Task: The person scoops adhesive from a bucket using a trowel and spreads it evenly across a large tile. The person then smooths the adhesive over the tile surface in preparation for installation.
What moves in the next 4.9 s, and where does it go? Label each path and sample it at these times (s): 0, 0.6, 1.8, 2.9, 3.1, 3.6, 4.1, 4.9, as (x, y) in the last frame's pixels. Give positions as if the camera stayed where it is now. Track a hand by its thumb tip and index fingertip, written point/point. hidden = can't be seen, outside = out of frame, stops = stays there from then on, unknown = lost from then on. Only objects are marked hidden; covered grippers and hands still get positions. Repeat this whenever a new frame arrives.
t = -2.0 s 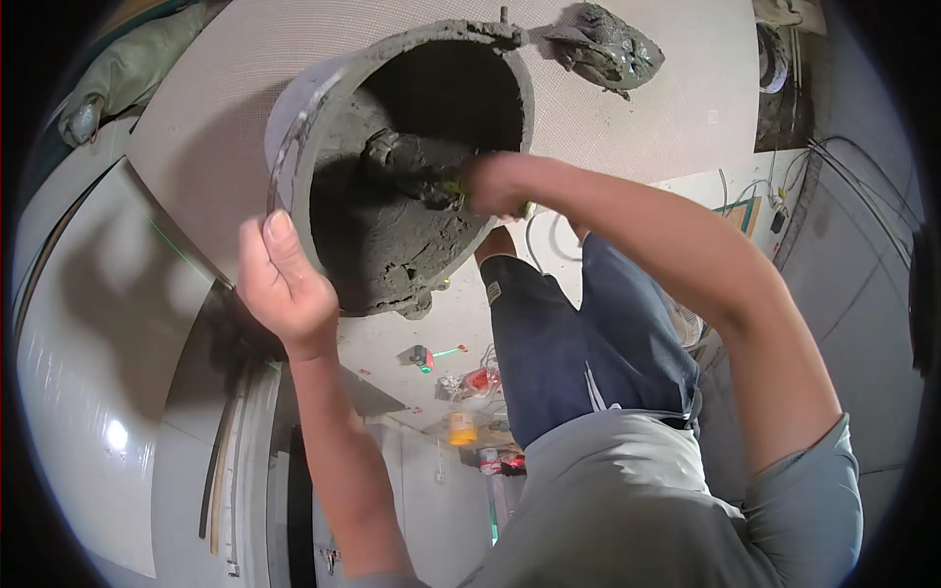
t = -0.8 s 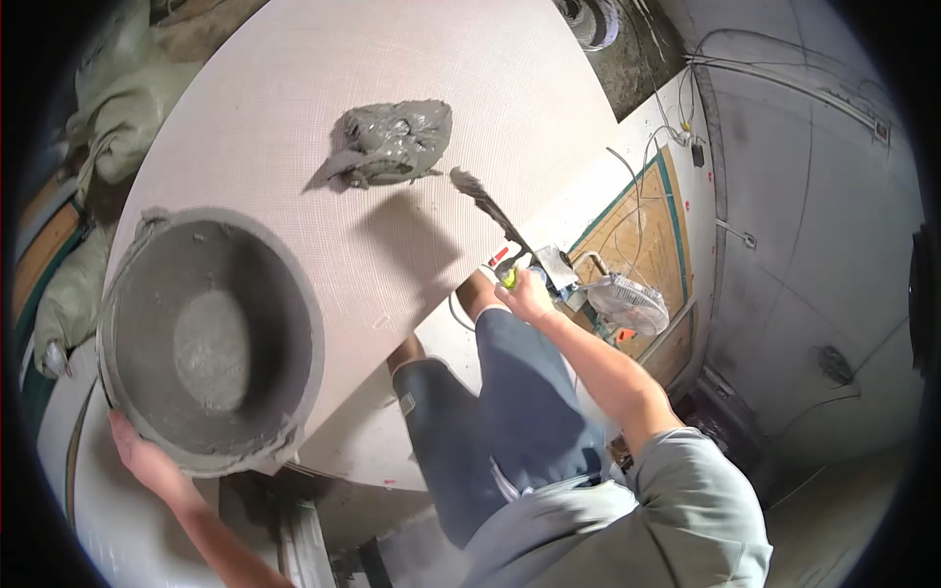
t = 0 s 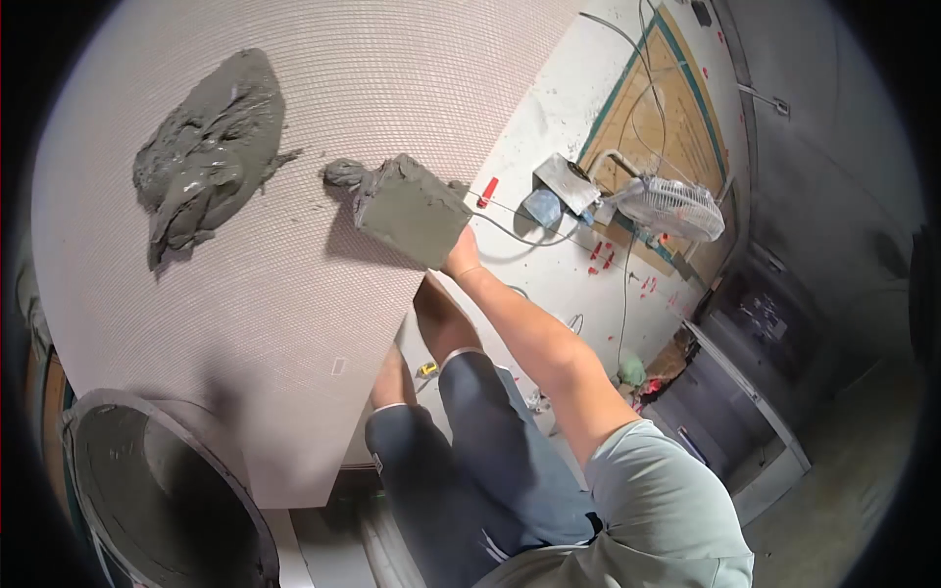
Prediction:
gray mortar-coated bucket: (171, 500) (161, 484) (161, 478) (203, 494) (201, 514) (161, 579) hidden hidden
trowel with green handle: (416, 215) (516, 289) (520, 77) (551, 237) (580, 225) (696, 212) (754, 77) hidden
left hand: outside/(133, 575) (131, 569)/(128, 558) unknown
right hand: (424, 233)/(426, 226) (498, 296)/(500, 271) (478, 133)/(489, 119) (537, 324)/(545, 309) (565, 318)/(570, 310) (642, 308)/(643, 307) (735, 147)/(733, 150) unknown

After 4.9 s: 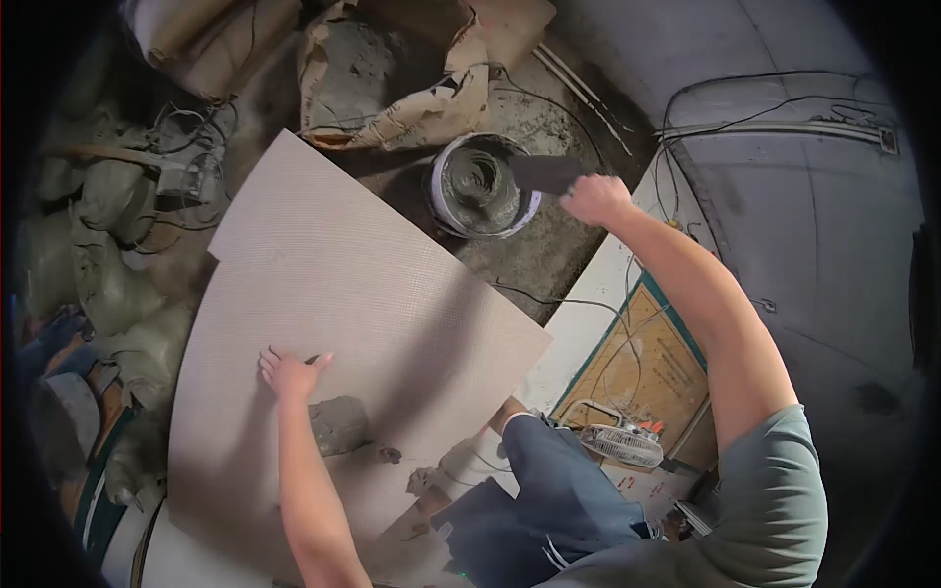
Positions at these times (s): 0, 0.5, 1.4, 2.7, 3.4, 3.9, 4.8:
trowel with green handle: (551, 175) (505, 185) (484, 181) (354, 436) (532, 178) (507, 160) (482, 184)
left hand: (332, 359)/(268, 347) (332, 369)/(269, 352) (325, 373)/(264, 353) (329, 545)/(334, 545) (410, 326)/(385, 306) (409, 336)/(350, 303) (410, 340)/(351, 305)
right hand: (565, 200)/(587, 200) (522, 184)/(530, 179) (511, 198)/(517, 213) (392, 455)/(397, 441) (530, 229)/(554, 227) (522, 167)/(526, 164) (508, 196)/(515, 211)

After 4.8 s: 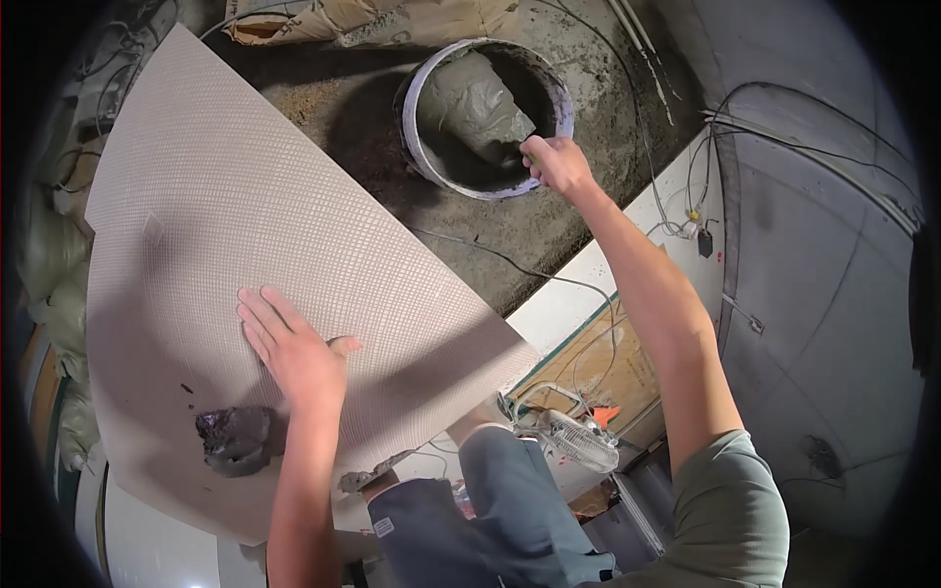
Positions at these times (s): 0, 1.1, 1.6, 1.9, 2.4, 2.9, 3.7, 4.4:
trowel with green handle: (493, 118) (272, 428) (324, 385) stops
white bucket with red label: (487, 119) (487, 119) (487, 119) (487, 119) (487, 119) (491, 108) (577, 154) (478, 524)
left hand: (348, 339)/(263, 290) (409, 507)/(407, 502) (388, 507)/(386, 502) (413, 527)/(416, 524) (498, 517)/(503, 518) (508, 512)/(511, 514) (435, 509)/(436, 503) (408, 475)/(435, 443)
right hand: (527, 144)/(531, 166) (336, 441)/(344, 433) (371, 409)/(402, 393) (462, 171)/(465, 184) (387, 107)/(387, 103) (397, 156)/(389, 135) (687, 165)/(716, 189) outside

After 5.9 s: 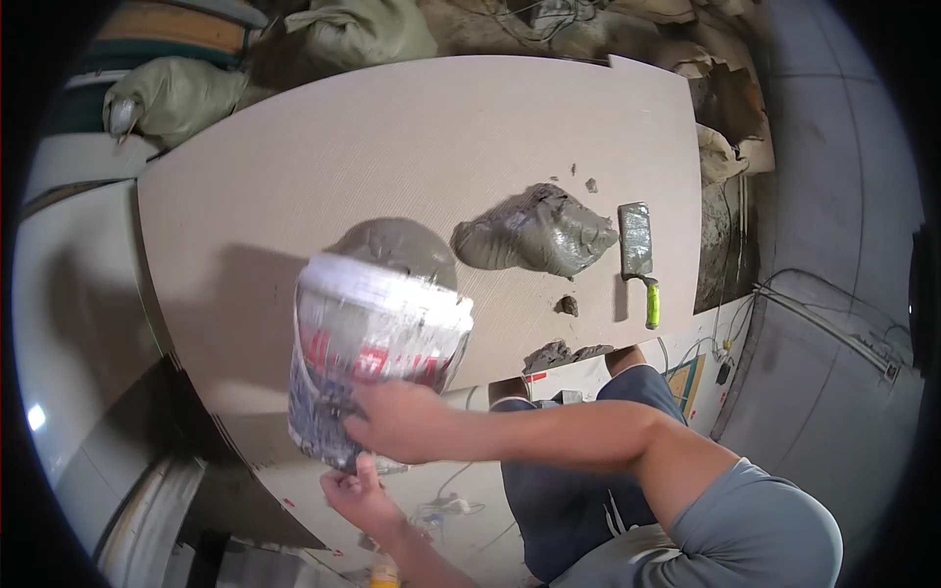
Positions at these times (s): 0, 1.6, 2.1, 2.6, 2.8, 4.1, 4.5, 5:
trowel with green handle: (638, 253) (638, 253) (638, 253) (638, 253) (638, 253) (653, 321) (618, 351) (630, 386)
white bucket with red label: (379, 360) (440, 433) (693, 355) (750, 270) (726, 257) stops
left hand: (361, 454)/(351, 472) (406, 504)/(410, 495) (561, 415)/(564, 421) (643, 381)/(631, 384) (584, 419)/(574, 430) (483, 432)/(449, 425) (469, 441)/(438, 427) (467, 434)/(438, 418)
right hand: (355, 422)/(372, 417) (464, 578)/(437, 549) (783, 456)/(771, 458) (779, 301)/(784, 310) (754, 279)/(756, 286) (635, 355)/(642, 362) (593, 359)/(595, 351) (599, 400)/(606, 395)

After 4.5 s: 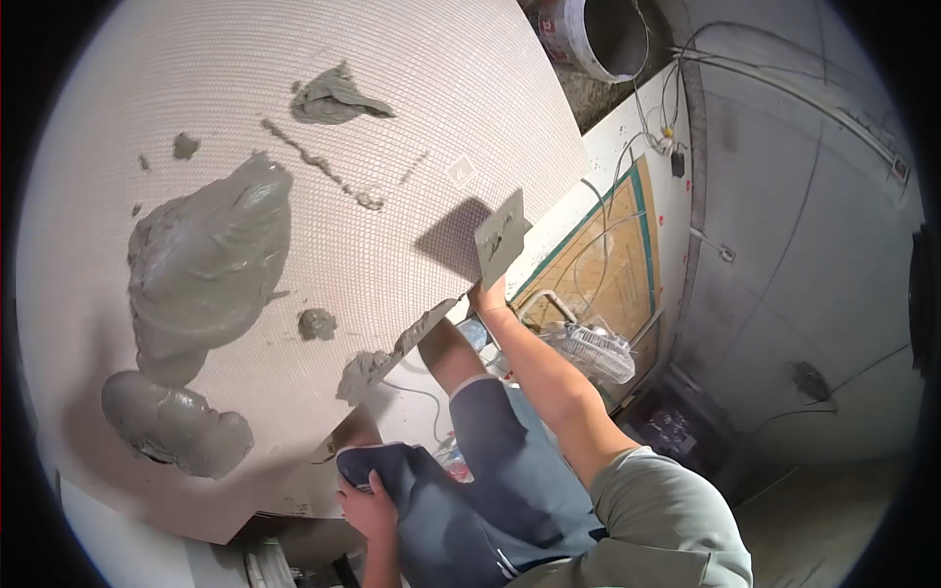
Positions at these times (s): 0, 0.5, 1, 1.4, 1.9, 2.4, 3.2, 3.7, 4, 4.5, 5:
trowel with green handle: (500, 243) (539, 290) (557, 272) (469, 256) (187, 385) (291, 194) (226, 439) (197, 171) (115, 401) (135, 141) (247, 50)
left hand: (372, 475)/(338, 476) (364, 472)/(328, 473) (363, 469)/(328, 470) (369, 470)/(333, 469) (370, 471)/(340, 471) (376, 472)/(342, 469) (377, 469)/(348, 468) (375, 468)/(341, 466) (373, 466)/(338, 464) (375, 466)/(339, 463) (388, 462)/(350, 462)
right hand: (471, 270)/(470, 257) (504, 330)/(511, 314) (550, 317)/(549, 318) (508, 314)/(487, 332) (241, 435)/(271, 421) (335, 235)/(374, 259) (288, 450)/(282, 419) (226, 193)/(264, 211) (151, 442)/(176, 424) (159, 193)/(218, 152) (300, 105)/(361, 67)

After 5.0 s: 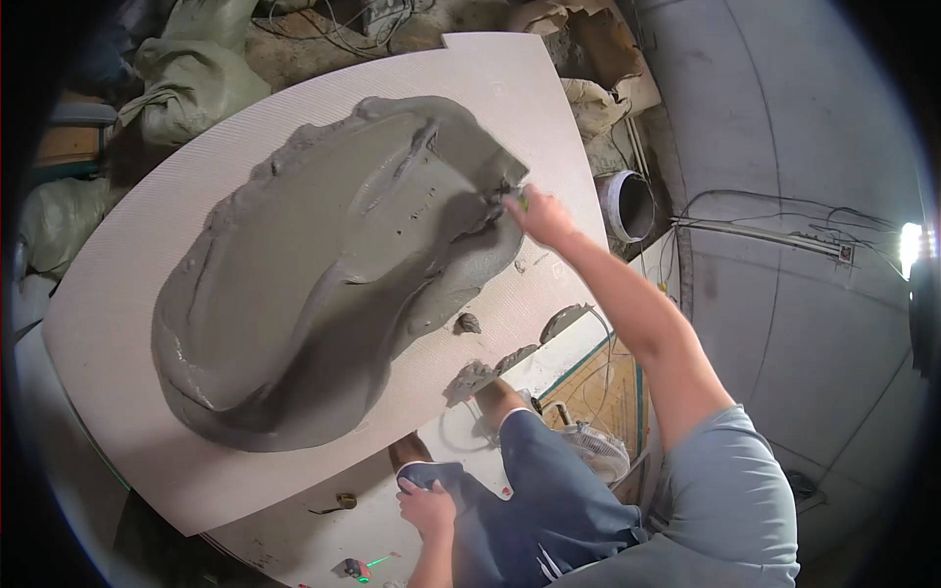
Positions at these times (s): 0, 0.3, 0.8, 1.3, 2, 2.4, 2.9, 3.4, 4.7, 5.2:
trowel with green handle: (482, 159) (467, 258) (510, 99) (534, 90) (563, 77) (539, 70) (548, 78) (461, 106) (490, 65) (560, 35)
left hand: (436, 486)/(398, 482) (447, 486)/(408, 484) (460, 480)/(421, 479) (464, 477)/(424, 477) (464, 478)/(424, 477) (465, 480)/(424, 480) (465, 480)/(425, 481) (464, 479)/(424, 480) (473, 471)/(436, 474) (471, 469)/(433, 474)
right hand: (504, 203)/(527, 198) (511, 266)/(524, 266) (534, 115)/(537, 145) (551, 108)/(559, 140) (571, 98)/(579, 113) (566, 83)/(557, 96) (575, 94)/(566, 106) (488, 138)/(485, 151) (527, 81)/(525, 96) (561, 47)/(563, 61)

